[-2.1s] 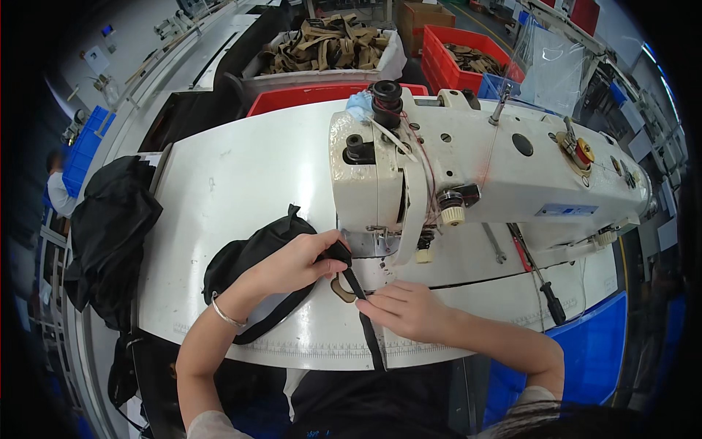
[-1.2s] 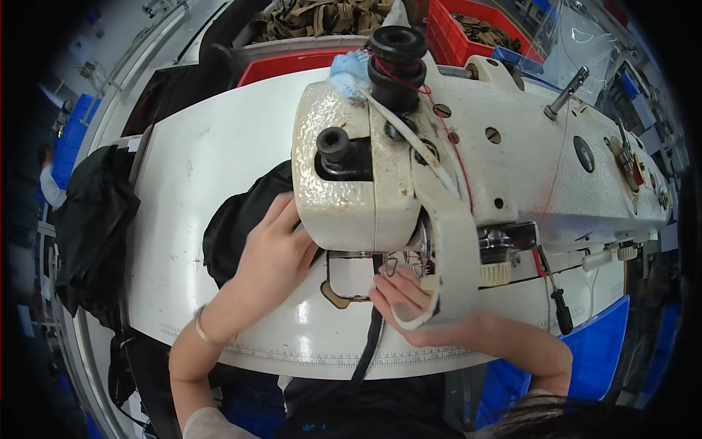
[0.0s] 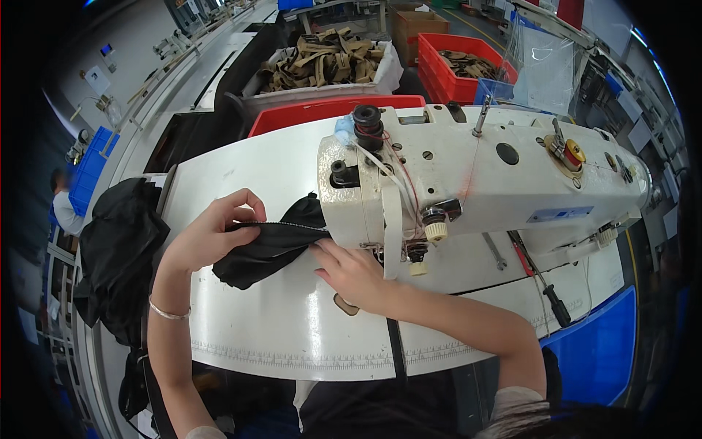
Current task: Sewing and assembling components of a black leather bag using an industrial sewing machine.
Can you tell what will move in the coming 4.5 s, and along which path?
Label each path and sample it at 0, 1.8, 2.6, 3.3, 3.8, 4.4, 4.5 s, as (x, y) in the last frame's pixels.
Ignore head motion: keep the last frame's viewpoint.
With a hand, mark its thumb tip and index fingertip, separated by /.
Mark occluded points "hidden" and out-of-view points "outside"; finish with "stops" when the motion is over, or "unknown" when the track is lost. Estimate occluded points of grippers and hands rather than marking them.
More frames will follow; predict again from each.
black fabric bag panel: (274, 244) (293, 267) (295, 253) (266, 268) (273, 302) stops
black zipper strip: (395, 338) (395, 338) (391, 308) (380, 329) stops
left hand: (256, 233)/(258, 223) (311, 290)/(317, 282) (354, 284)/(360, 269) (351, 301)/(355, 282) (356, 302)/(366, 285) (353, 298)/(357, 288) (353, 299)/(356, 289)
right hand: (321, 270)/(323, 254) (343, 319)/(327, 306) (397, 409)/(349, 391) (401, 317)/(400, 311) (399, 320)/(397, 309) (393, 313)/(387, 299) (393, 315)/(381, 299)

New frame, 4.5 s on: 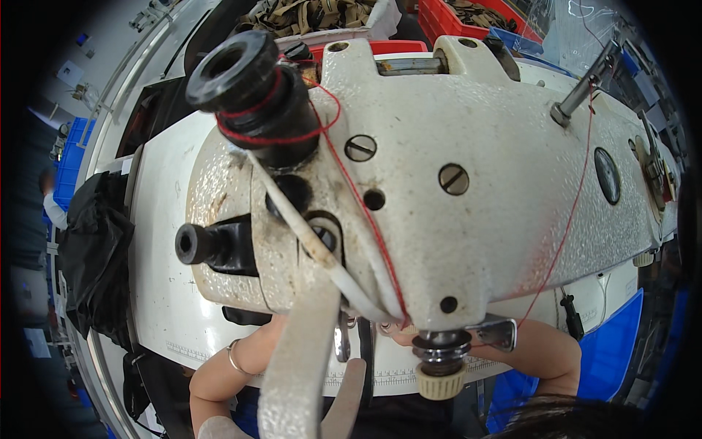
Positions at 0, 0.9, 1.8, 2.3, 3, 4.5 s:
black fabric bag panel: (244, 316) (242, 306) (238, 261) (242, 257) (246, 254) (246, 252)
left hand: (334, 300)/(337, 291) (340, 316)/(353, 297) (342, 305)/(358, 286) (340, 297)/(354, 279) (346, 300)/(357, 280) (337, 298)/(346, 283)
right hand: (383, 315)/(368, 299) (399, 323)/(399, 318) (390, 307)/(383, 291) (387, 315)/(374, 287) (390, 313)/(379, 289) (397, 313)/(390, 302)

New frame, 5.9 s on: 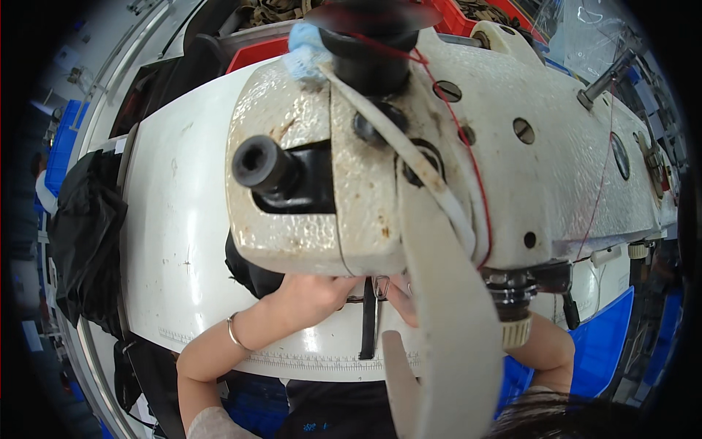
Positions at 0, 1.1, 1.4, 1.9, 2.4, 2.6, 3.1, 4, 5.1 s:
black fabric bag panel: (250, 272) (327, 292) (316, 283) (327, 299) (331, 298) (325, 294) hidden hidden hidden
black zipper strip: (369, 320) (378, 306) (380, 296) (385, 328) (383, 292) (382, 298) hidden hidden hidden
left hand: (351, 285)/(365, 269) (331, 367)/(351, 358) (303, 348)/(327, 340) (359, 364)/(373, 351) (359, 364)/(375, 348) (361, 344)/(373, 327) (343, 287)/(359, 269) (335, 299)/(349, 286) (341, 299)/(358, 286)
right hand: (393, 303)/(387, 289) (399, 368)/(391, 358) (406, 365)/(396, 353) (403, 368)/(396, 356) (411, 371)/(402, 353) (414, 358)/(403, 336) (390, 293)/(384, 275) (407, 291)/(402, 280) (407, 291)/(405, 285)

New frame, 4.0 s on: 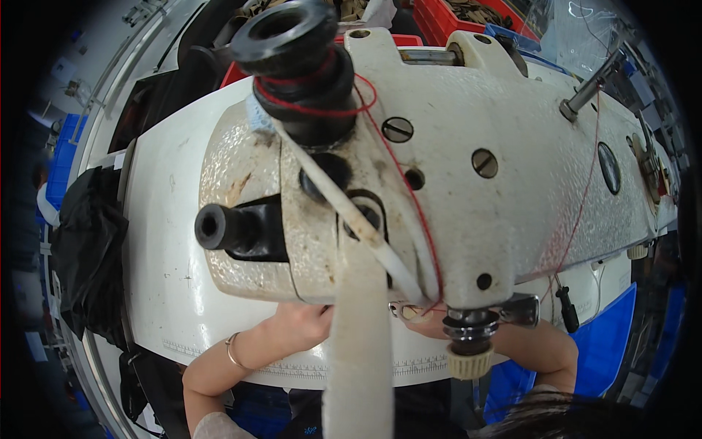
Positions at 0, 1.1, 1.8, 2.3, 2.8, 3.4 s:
black fabric bag panel: hidden hidden (275, 282) (260, 196) (293, 166) (288, 313)
left hand: (332, 310)/(345, 296) (337, 310)/(353, 296) (344, 302)/(364, 287) (346, 274)/(352, 257) (357, 259)/(358, 243) (379, 395)/(378, 386)
right hand: (402, 300)/(396, 289) (401, 301)/(399, 294) (392, 303)/(386, 292) (400, 294)/(394, 279) (406, 269)/(392, 262) (336, 317)/(332, 315)

